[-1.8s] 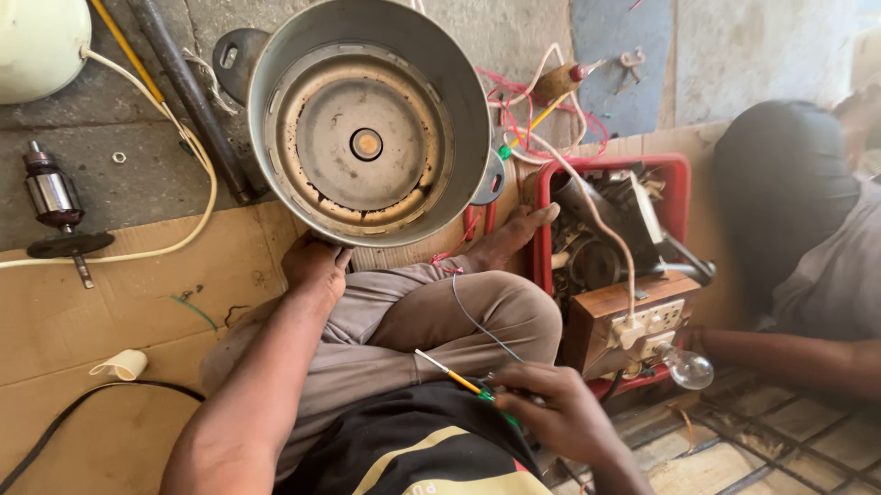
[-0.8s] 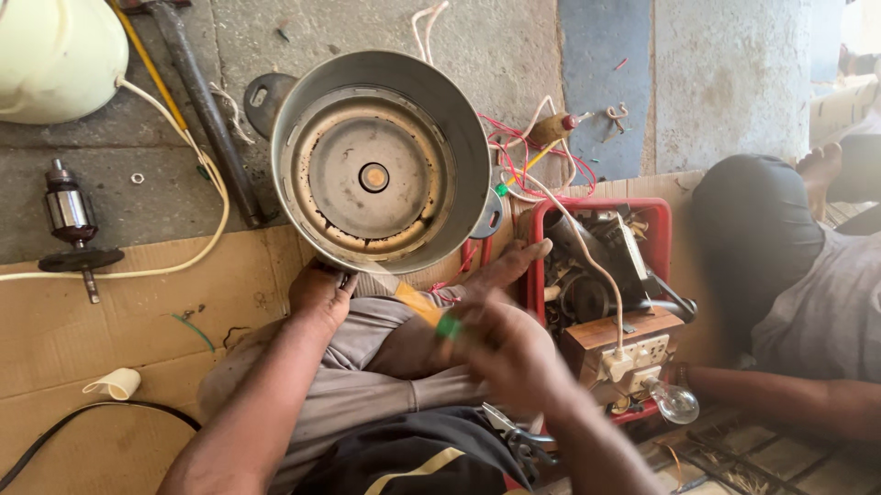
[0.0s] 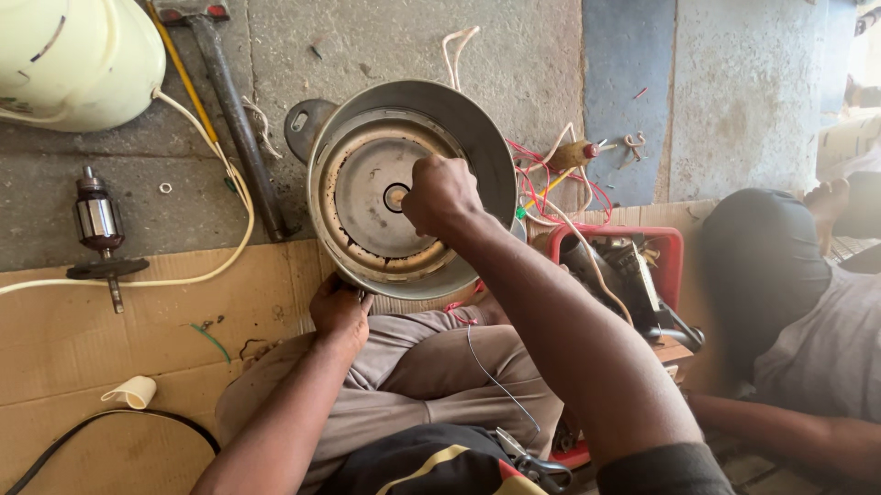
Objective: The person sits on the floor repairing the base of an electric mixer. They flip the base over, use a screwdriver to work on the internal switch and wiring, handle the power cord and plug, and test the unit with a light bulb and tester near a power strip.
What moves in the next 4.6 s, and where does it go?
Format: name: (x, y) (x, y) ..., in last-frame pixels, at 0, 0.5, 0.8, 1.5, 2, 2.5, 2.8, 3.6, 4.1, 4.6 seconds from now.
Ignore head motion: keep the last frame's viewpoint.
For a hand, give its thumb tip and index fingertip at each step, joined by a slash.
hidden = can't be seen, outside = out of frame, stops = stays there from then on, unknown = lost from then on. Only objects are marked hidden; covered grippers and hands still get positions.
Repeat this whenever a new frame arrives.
round grey metal appliance base: (410, 191) (405, 191) (403, 190) (399, 189) (403, 169) (374, 191) (376, 202) stops
green-handled screwdriver with yellow shaft: hidden hidden hidden (574, 275) (561, 281) (559, 280) (558, 278) (540, 285) (473, 304) (471, 289)
left hand: (353, 267)/(350, 249) (351, 260)/(352, 246) (346, 269)/(348, 253) (438, 300)/(432, 276) (348, 153)/(354, 147) (259, 235)/(296, 211) (261, 246)/(300, 225) (289, 274)/(304, 261) (329, 312)/(339, 298) (332, 310)/(343, 296)
right hand: (421, 198)/(418, 196) (412, 200)/(414, 191) (412, 204)/(412, 193) (586, 275)/(572, 261) (561, 293)/(557, 273) (560, 296)/(555, 273) (558, 295)/(553, 271) (551, 308)/(550, 289) (486, 315)/(483, 302) (480, 303)/(478, 289)

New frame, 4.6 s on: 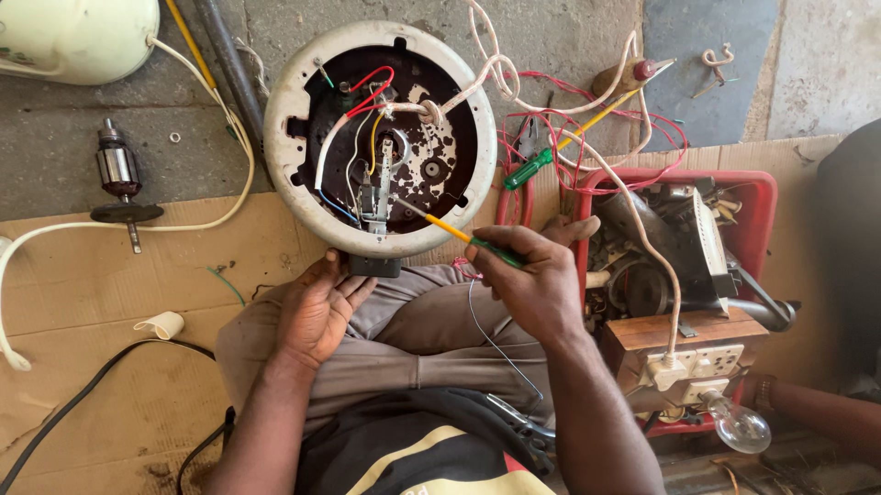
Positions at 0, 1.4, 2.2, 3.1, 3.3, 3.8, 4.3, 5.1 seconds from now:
green-handled screwdriver with yellow shaft: (465, 238) (526, 258) (515, 252) (519, 249) (518, 247) (487, 201) (426, 185) (414, 182)
left hand: (330, 258)/(347, 245) (370, 272)/(361, 267) (362, 274)/(353, 271) (361, 274)/(356, 268) (360, 275)/(354, 267) (365, 275)/(347, 259) (365, 273)/(363, 254) (356, 278)/(371, 244)
right hand: (473, 253)/(476, 238) (562, 244)/(579, 217) (565, 237)/(572, 225) (569, 236)/(575, 220) (569, 237)/(574, 220) (527, 199)/(552, 182) (436, 176)/(458, 161) (419, 174)/(431, 159)

